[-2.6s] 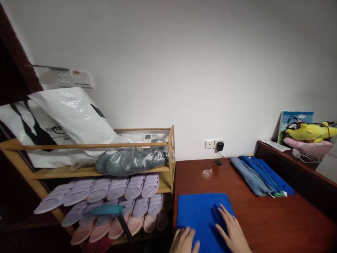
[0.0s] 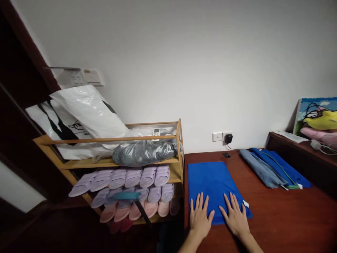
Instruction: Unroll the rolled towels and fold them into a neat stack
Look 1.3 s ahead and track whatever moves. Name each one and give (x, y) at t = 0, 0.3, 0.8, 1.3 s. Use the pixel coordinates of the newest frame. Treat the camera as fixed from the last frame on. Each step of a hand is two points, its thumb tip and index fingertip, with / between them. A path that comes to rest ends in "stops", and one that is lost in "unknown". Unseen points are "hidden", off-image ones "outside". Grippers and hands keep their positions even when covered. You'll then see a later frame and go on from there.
folded bright blue towel: (213, 188) (208, 174) (205, 168) (204, 170)
left hand: (213, 213)/(208, 197) (206, 193)/(202, 181) (199, 182)/(196, 172) (194, 184)/(193, 177)
right hand: (220, 211)/(225, 196) (212, 191)/(217, 181) (211, 181)/(216, 174) (217, 185)/(221, 179)

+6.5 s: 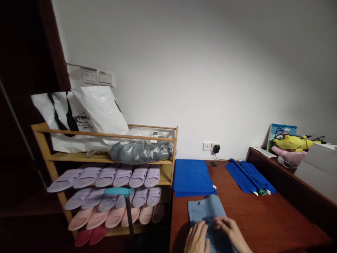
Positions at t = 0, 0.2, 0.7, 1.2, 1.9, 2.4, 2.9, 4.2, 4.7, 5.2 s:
gray-blue towel with white lettering: (209, 218) (212, 225) (201, 226) (201, 228) (207, 243) (189, 226) (199, 225) (221, 222) (223, 214) (224, 195)
right hand: (219, 222)/(215, 222) (231, 219)/(231, 219) (206, 229)/(206, 222) (213, 244)/(208, 228) (234, 227)/(238, 222) (215, 244)/(212, 235) (240, 231)/(236, 213) (254, 216)/(251, 218) unknown

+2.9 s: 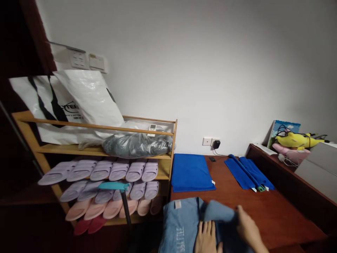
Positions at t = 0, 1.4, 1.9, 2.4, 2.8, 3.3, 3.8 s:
gray-blue towel with white lettering: (199, 226) (223, 225) (225, 215) (227, 195) (224, 188) stops
left hand: (220, 239)/(217, 220) (175, 208)/(176, 209) (167, 205)/(166, 203) (170, 188)/(167, 188) (180, 190)/(182, 181) stops
right hand: (240, 228)/(235, 210) (253, 213)/(250, 214) unknown

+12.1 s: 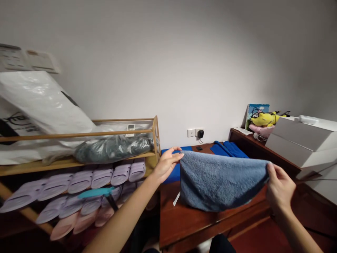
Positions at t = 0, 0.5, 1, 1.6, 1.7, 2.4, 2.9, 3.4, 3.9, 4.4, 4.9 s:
gray-blue towel with white lettering: (219, 181) (200, 180) (198, 179) (195, 208) (195, 206) (188, 198) stops
left hand: (184, 155)/(182, 149) (165, 159)/(166, 154) (159, 158)/(157, 158) (150, 169)/(147, 171) (151, 171)/(150, 172) (165, 163)/(163, 164) (169, 163)/(167, 162) (162, 217)/(159, 214) (163, 225)/(158, 237) (159, 234)/(166, 230) (159, 226)/(163, 228)
right hand: (270, 165)/(266, 164) (240, 150)/(239, 148) (243, 157)/(245, 155) (251, 163)/(253, 162) (242, 161)/(244, 160) (208, 160)/(208, 162) (201, 166)/(203, 163) (220, 207)/(221, 208) (219, 208)/(223, 216) (218, 209)/(221, 211) (221, 207)/(223, 208)

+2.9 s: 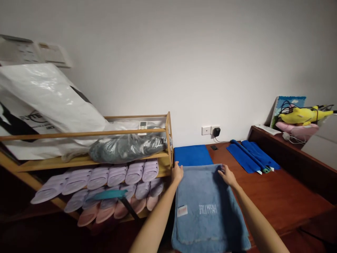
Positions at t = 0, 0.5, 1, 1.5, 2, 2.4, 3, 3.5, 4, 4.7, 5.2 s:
folded bright blue towel: (192, 156) (192, 156) (192, 156) (192, 156) (192, 156) (192, 156) (192, 156) (192, 156) (193, 158) (203, 183) (203, 191)
gray-blue towel with white lettering: (207, 205) (207, 205) (207, 206) (208, 208) (208, 207) (210, 209) (206, 210) (201, 207) (203, 206) (214, 227) (218, 229)
left hand: (183, 164)/(181, 163) (179, 231)/(175, 225) (181, 243)/outside (177, 252)/(184, 248) (176, 241)/(181, 243) (172, 231)/(178, 234) outside (191, 175)/(189, 166) (192, 180)/(189, 170) (202, 217)/(197, 199) (188, 220)/(188, 212)
right hand: (220, 170)/(221, 166) (248, 226)/(249, 226) (245, 224)/(250, 234) (243, 224)/(247, 227) (247, 223)/(250, 225) (250, 223)/(254, 224) (246, 233)/(244, 228) (206, 175)/(208, 166) unknown

